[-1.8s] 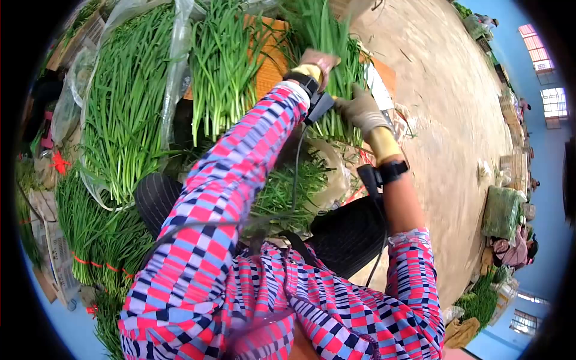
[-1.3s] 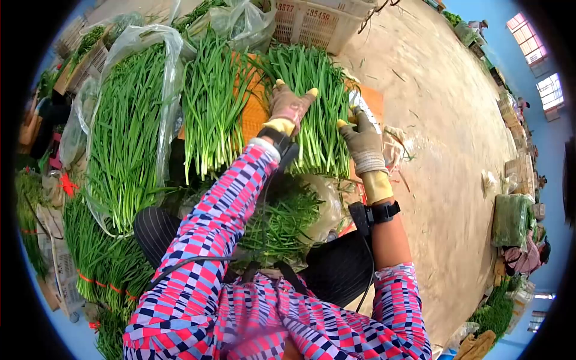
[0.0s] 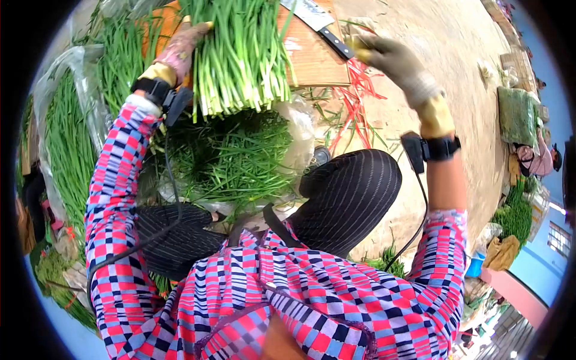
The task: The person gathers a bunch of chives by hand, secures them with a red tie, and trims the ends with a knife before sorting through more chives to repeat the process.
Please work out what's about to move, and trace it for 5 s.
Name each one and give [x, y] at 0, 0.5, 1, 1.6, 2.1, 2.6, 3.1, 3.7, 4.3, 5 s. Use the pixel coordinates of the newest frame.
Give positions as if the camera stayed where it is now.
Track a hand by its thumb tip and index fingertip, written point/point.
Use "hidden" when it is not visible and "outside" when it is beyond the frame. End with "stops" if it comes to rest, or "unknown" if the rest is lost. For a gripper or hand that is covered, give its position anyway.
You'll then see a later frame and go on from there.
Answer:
bundle of chives: [239, 49] [214, 55] [214, 55] [214, 55] [214, 55] [210, 54] [169, 73] [169, 73] [169, 73] [161, 75]
red plastic tie: hidden hidden hidden hidden [359, 19] [227, 22] [218, 14] [198, 155] [164, 121] [169, 115]
left hand: [185, 39]/[208, 23] [168, 37]/[178, 25] [162, 67]/[169, 57] [143, 52]/[142, 45] [170, 81]/[164, 74] [214, 62]/[183, 64] [170, 71]/[144, 62] [183, 155]/[194, 151] [177, 113]/[185, 115] [173, 110]/[177, 111]
right hand: [361, 54]/[357, 41] [331, 131]/[337, 132] [339, 170]/[339, 167] [343, 142]/[341, 143] [339, 71]/[331, 67] [251, 61]/[252, 56] [267, 46]/[266, 44] [249, 143]/[264, 146] [261, 91]/[266, 97] [248, 102]/[252, 98]

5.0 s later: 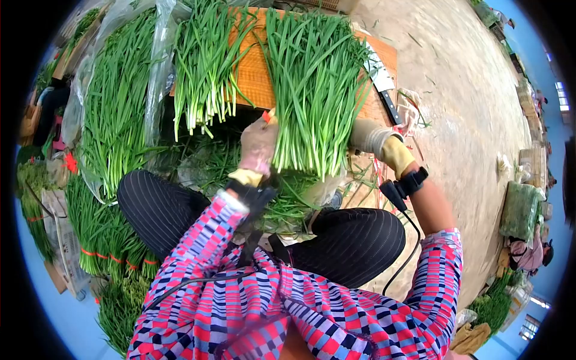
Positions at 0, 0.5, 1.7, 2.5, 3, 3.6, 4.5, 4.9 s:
bundle of chives: [313, 90] [311, 99] [326, 77] [339, 81] [349, 86] [338, 84] [327, 88] [323, 88]
red plastic tie: [267, 117] [267, 95] hidden hidden hidden [332, 103] [328, 107] [327, 109]
left hand: [277, 116]/[277, 118] [277, 99]/[274, 99] [339, 118]/[335, 107] [335, 109]/[332, 105] [335, 106]/[339, 101] [329, 101]/[324, 97] [327, 103]/[319, 97] [319, 91]/[319, 108]
right hand: [347, 145]/[349, 143] [361, 122]/[361, 126] [344, 107]/[338, 106] [337, 110]/[337, 107] [342, 107]/[338, 103] [331, 105]/[334, 93] [328, 107]/[329, 98] [347, 110]/[345, 111]

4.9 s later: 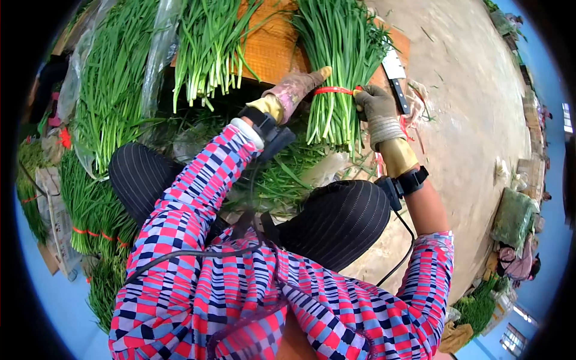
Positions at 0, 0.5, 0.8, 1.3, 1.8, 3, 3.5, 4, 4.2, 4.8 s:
bundle of chives: [337, 65] outside outside [157, 30] [264, 30] [285, 28] [297, 26] [291, 26] [288, 25] [283, 24]
red plastic tie: [334, 90] [399, 28] hidden [187, 7] [331, 40] [336, 52] [340, 55] hidden hidden hidden
left hand: [329, 70]/[326, 88] [408, 111]/[408, 95] [351, 187]/[356, 175] [186, 32]/outside [327, 83]/[303, 62] [318, 67]/[353, 21] [328, 72]/[364, 26] [334, 74]/[363, 24] [336, 71]/[364, 23] [331, 73]/[363, 26]
right hand: [355, 93]/[353, 94] [405, 3]/[408, 1] unknown

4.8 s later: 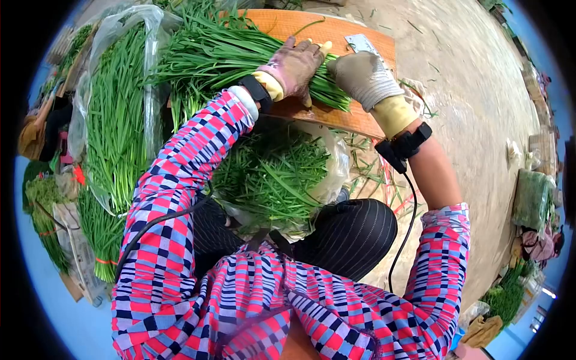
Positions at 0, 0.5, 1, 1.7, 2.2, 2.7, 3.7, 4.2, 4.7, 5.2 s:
bundle of chives: [252, 61] [262, 60] [260, 55] [258, 59] [262, 60] [259, 56] outside [409, 50] [465, 341] outside
red plastic tie: hidden hidden hidden hidden hidden [306, 62] hidden outside hidden outside
black-handled cleaver: [363, 47] [363, 47] [374, 63] [358, 84] [351, 70] [377, 63] hidden hidden [375, 61] [375, 61]
left hand: [306, 99]/[327, 45] [315, 103]/[340, 48] [319, 103]/[333, 57] [325, 83]/[326, 63] [328, 84]/[332, 63] [283, 76]/[298, 38] unknown
right hand: [341, 72]/[342, 70] [413, 200]/[414, 197] [381, 93]/[383, 85] [357, 126]/[365, 124] [344, 107]/[350, 107] [390, 90]/[392, 87] [460, 26]/outside [418, 58]/[417, 33] outside/[483, 343] outside

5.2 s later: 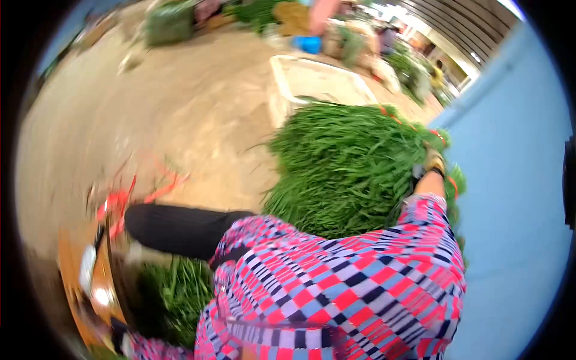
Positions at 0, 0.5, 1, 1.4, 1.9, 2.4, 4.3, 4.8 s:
left hand: [76, 285]/[72, 274] outside outside [112, 356]/outside unknown
right hand: [424, 143]/[435, 154] [146, 102]/[141, 91] [113, 320]/[110, 319] [97, 329]/[90, 317] outside unknown

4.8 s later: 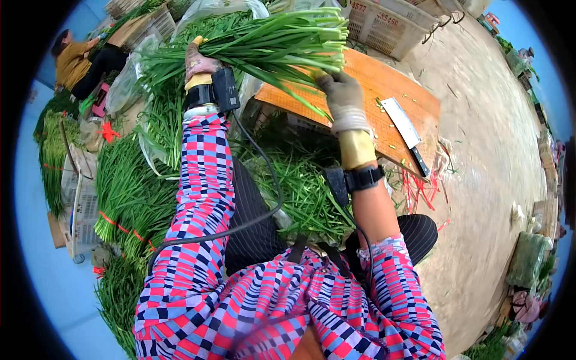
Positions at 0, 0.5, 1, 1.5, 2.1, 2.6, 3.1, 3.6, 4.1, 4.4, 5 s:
black-handled cleaver: [406, 132] [406, 132] [406, 132] [406, 132] [406, 132] [406, 132] [406, 132] [398, 116] [360, 94] [327, 78] [420, 119]
loose bunch of chives: [252, 49] [243, 50] [228, 52] [235, 49] [238, 44] [232, 54] [232, 57] [220, 50] [214, 53] [225, 53] [355, 92]
left hand: [223, 56]/[203, 38] [212, 62]/[192, 44] [201, 53]/[189, 44] [180, 42]/[187, 42] [171, 47]/[182, 40] [160, 55]/[170, 32] [176, 40]/[182, 19] [180, 66]/[173, 60] [174, 67]/[174, 70] [165, 45]/[173, 41] [368, 57]/[357, 56]
right hand: [312, 78]/[320, 74] [350, 114]/[358, 103] [353, 125]/[357, 115] [333, 87]/[331, 74] [297, 63]/[289, 63] [325, 86]/[330, 73] [323, 93]/[325, 86] [410, 137]/[412, 130] [359, 124]/[351, 118] [344, 89]/[340, 85] [428, 132]/[434, 129]

